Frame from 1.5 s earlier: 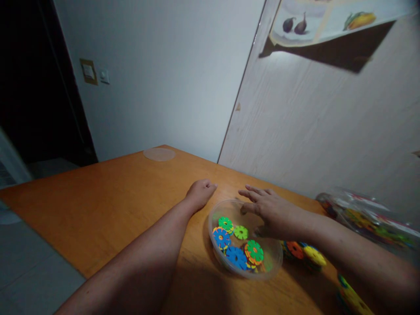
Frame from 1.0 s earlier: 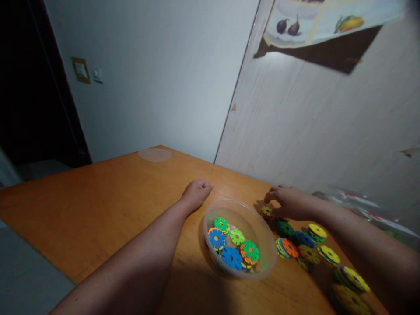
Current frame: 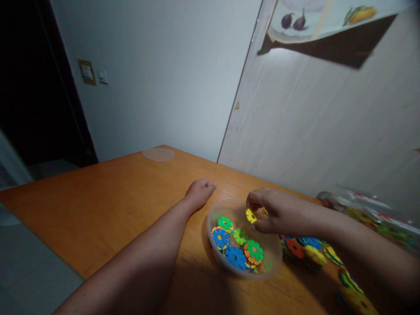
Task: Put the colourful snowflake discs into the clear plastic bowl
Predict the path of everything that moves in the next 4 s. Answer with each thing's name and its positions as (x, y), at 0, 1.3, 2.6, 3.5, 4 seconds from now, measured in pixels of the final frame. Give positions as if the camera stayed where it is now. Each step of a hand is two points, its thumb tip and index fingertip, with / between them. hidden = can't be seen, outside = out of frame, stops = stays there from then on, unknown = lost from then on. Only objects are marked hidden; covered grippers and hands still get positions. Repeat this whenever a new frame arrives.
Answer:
yellow snowflake disc: (251, 215) (240, 235) hidden hidden hidden
blue snowflake disc: hidden (270, 212) (240, 232) (240, 232) hidden
red snowflake disc: hidden hidden (270, 211) (253, 211) (240, 231)
right hand: (259, 223)/(253, 212) (277, 218)/(273, 211) (275, 211)/(272, 205) (255, 221)/(250, 209) (271, 202)/(267, 198)

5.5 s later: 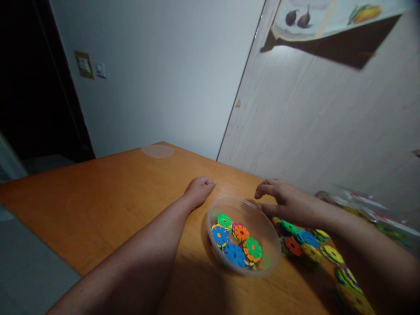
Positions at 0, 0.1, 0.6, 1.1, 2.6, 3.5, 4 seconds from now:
blue snowflake disc: hidden (270, 211) (269, 207) (260, 201) (241, 230) hidden hidden
lime green snowflake disc: hidden hidden hidden hidden (265, 200) (242, 229) (242, 229)
right hand: (261, 207)/(256, 200) (267, 202)/(264, 197) (270, 217)/(266, 208) (262, 208)/(257, 198) (265, 208)/(263, 199) (271, 212)/(268, 204) (271, 211)/(268, 205)

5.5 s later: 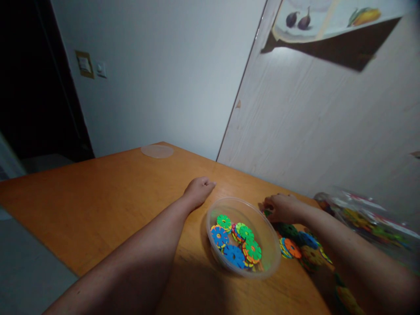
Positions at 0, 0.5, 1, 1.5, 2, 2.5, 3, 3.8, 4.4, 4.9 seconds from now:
green snowflake disc: (268, 212) (267, 203) (245, 232) (245, 232) (245, 232) (245, 232) hidden hidden hidden hidden
orange snowflake disc: hidden (268, 213) (268, 213) (268, 213) (269, 206) (249, 221) (243, 231) stops
purple snowflake disc: hidden hidden hidden hidden (266, 214) (266, 214) (266, 214) (249, 199) (224, 222) (224, 222)
right hand: (268, 218)/(267, 212) (270, 208)/(268, 202) (259, 218)/(256, 207) (269, 218)/(269, 212) (271, 211)/(271, 209) (254, 228)/(250, 214) (271, 215)/(268, 208) (253, 205)/(251, 199) (266, 201)/(259, 195) (266, 222)/(264, 215)

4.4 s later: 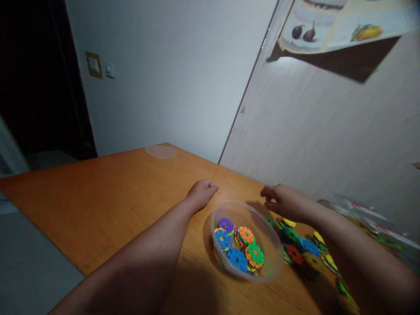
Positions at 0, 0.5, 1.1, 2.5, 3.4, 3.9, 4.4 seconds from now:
green snowflake disc: (270, 220) (267, 216) (250, 209) (228, 224) hidden hidden hidden
orange snowflake disc: hidden hidden hidden (266, 210) (226, 222) stops
right hand: (268, 206)/(261, 199) (268, 227)/(266, 220) (257, 215)/(251, 206) (268, 221)/(268, 219) (245, 217)/(237, 219) (243, 219)/(239, 223) (287, 219)/(288, 216)

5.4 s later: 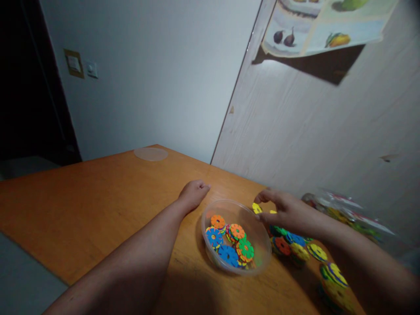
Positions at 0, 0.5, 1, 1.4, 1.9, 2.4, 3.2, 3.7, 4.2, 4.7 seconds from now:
yellow snowflake disc: (257, 209) (238, 230) (238, 230) (238, 230) (238, 230) (238, 230) (238, 230) (238, 230) (238, 230) hidden
yellow snowflake disc: hidden hidden (273, 213) (273, 213) (273, 212) (254, 228) (245, 249) stops
yellow snowflake disc: hidden hidden hidden hidden hidden hidden (273, 213) (273, 214) (251, 213) (240, 231)
right hand: (259, 216)/(258, 206) (249, 223)/(248, 215) (274, 217)/(275, 215) (275, 214)/(277, 213) (274, 216)/(282, 220) (258, 238)/(250, 224) (276, 218)/(278, 218) (279, 219)/(280, 217) (256, 220)/(251, 210) (271, 208)/(267, 204)

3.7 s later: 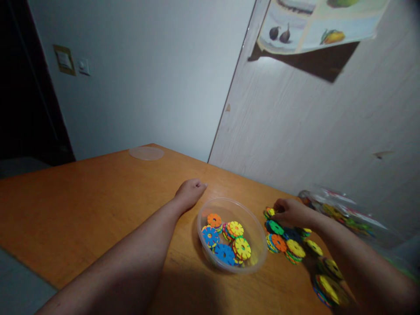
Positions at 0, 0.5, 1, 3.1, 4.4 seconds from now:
clear plastic bowl: (232, 234) (232, 234) (232, 234) (232, 234) (241, 270)
yellow snowflake disc: (270, 212) (248, 211) (237, 229) hidden hidden
left hand: (207, 185)/(199, 193) (207, 185)/(200, 193) (207, 186)/(200, 193) (208, 186)/(200, 193) (232, 216)/(236, 218)
right hand: (275, 216)/(277, 214) (252, 218)/(247, 208) (267, 206)/(263, 201) (355, 218)/(354, 226) (316, 238)/(312, 229)

